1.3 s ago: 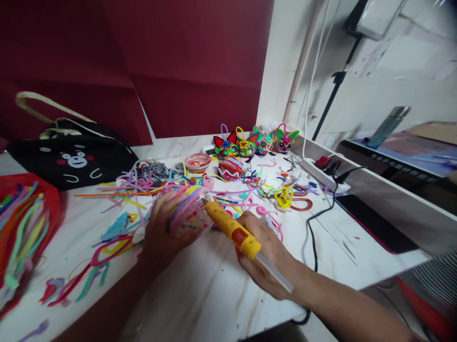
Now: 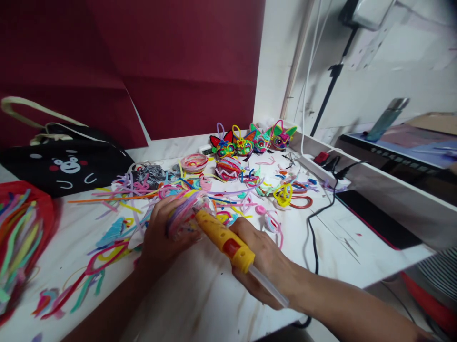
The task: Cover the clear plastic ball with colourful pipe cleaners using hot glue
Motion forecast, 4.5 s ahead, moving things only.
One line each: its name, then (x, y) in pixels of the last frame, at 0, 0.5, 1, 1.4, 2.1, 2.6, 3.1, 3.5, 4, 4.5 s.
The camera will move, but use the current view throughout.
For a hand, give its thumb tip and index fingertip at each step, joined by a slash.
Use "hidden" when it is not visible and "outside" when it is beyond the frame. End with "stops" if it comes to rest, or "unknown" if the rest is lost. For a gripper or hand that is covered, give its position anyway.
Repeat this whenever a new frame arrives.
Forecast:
yellow hot glue gun: (226, 240) (231, 232) (233, 234) (231, 238) (225, 241) (231, 230) (228, 236) stops
right hand: (230, 261)/(230, 248) (232, 251)/(235, 242) (235, 250)/(234, 239) (237, 254)/(234, 245) (232, 260)/(234, 252) (236, 248)/(238, 245) (233, 258)/(237, 253) stops

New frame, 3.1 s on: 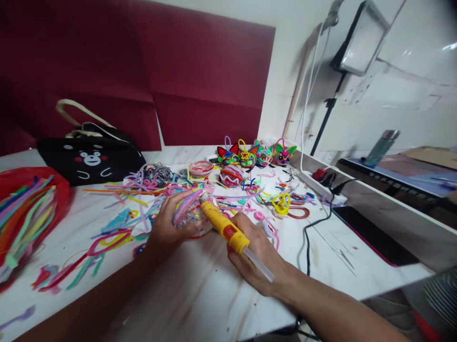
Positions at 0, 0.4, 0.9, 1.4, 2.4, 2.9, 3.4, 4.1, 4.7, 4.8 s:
clear plastic ball wrapped with pipe cleaners: (193, 212) (193, 212) (192, 212) (193, 212) (193, 212) (193, 213) (193, 212) (193, 212) (184, 202) (177, 200)
yellow hot glue gun: (226, 227) (227, 228) (227, 228) (228, 227) (228, 228) (226, 231) (230, 223) (230, 225) (234, 230) (227, 242)
left hand: (203, 221)/(192, 193) (201, 221)/(191, 194) (202, 220)/(191, 193) (202, 222)/(191, 194) (202, 221)/(190, 194) (202, 221)/(191, 194) (201, 221)/(190, 194) (201, 221)/(190, 193) (190, 209)/(176, 185) (184, 203)/(168, 181)
right hand: (230, 249)/(234, 243) (230, 246)/(235, 242) (231, 249)/(234, 245) (230, 246)/(234, 243) (231, 248)/(234, 243) (229, 251)/(233, 246) (233, 246)/(235, 239) (232, 246)/(234, 241) (232, 243)/(230, 239) (225, 252)/(225, 248)

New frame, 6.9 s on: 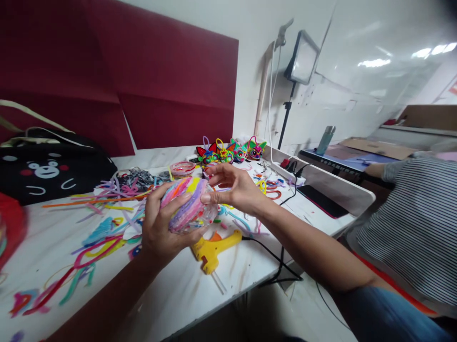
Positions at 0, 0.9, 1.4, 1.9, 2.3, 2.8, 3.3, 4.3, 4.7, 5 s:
clear plastic ball wrapped with pipe cleaners: (189, 204) (207, 211) (205, 207) (203, 213) stops
left hand: (205, 222)/(191, 195) (211, 233)/(203, 198) (208, 223)/(207, 194) (215, 231)/(208, 198) (213, 228)/(211, 201) (209, 228)/(210, 205) (207, 228)/(207, 205) (208, 224)/(204, 195) (208, 228)/(199, 196) (208, 229)/(193, 195)
right hand: (197, 205)/(206, 177) (212, 206)/(202, 188) (207, 201)/(205, 184) (201, 212)/(203, 188) (199, 215)/(203, 188) (198, 220)/(201, 189) (195, 225)/(202, 188) (203, 230)/(200, 189) (203, 231)/(200, 187) (212, 242)/(200, 187)

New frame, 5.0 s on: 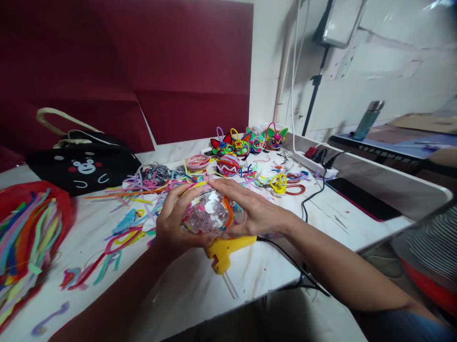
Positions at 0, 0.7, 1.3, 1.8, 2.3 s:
right hand: (222, 241)/(207, 183) (212, 241)/(211, 186) (215, 244)/(210, 188) (211, 242)/(210, 190) (212, 248)/(215, 186)

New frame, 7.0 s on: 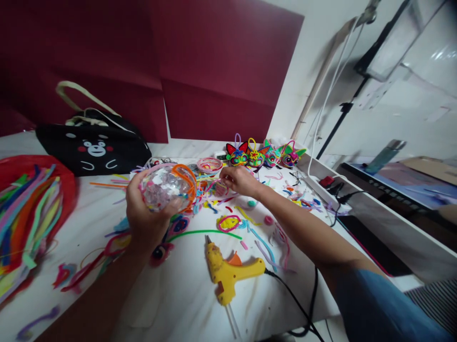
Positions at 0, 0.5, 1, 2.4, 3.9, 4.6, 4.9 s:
clear plastic ball wrapped with pipe cleaners: hidden (173, 192) (186, 197) (196, 202) (205, 208) stops
yellow hot glue gun: (226, 273) (226, 273) (226, 273) (223, 270) (236, 255) stops
pink pipe cleaner: (218, 180) (254, 170) (274, 213) hidden hidden hidden hidden
right hand: (225, 182)/(221, 183) (256, 171)/(255, 176) (283, 213)/(276, 216) (240, 277)/(228, 257) (236, 268)/(233, 256) (237, 262)/(237, 259) (238, 263)/(238, 261)

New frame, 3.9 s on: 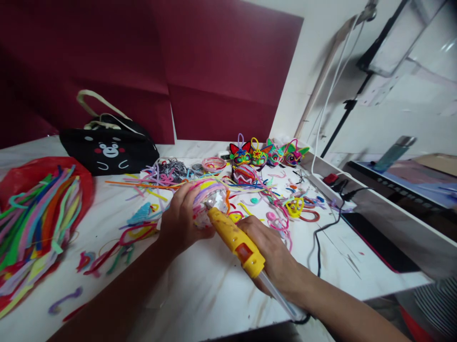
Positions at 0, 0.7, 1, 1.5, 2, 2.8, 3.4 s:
right hand: (237, 254)/(234, 244) (239, 250)/(239, 247) (240, 251)/(240, 249) (244, 243)/(244, 245) (240, 253)/(240, 250) (241, 254)/(243, 253) (243, 253)/(244, 253)

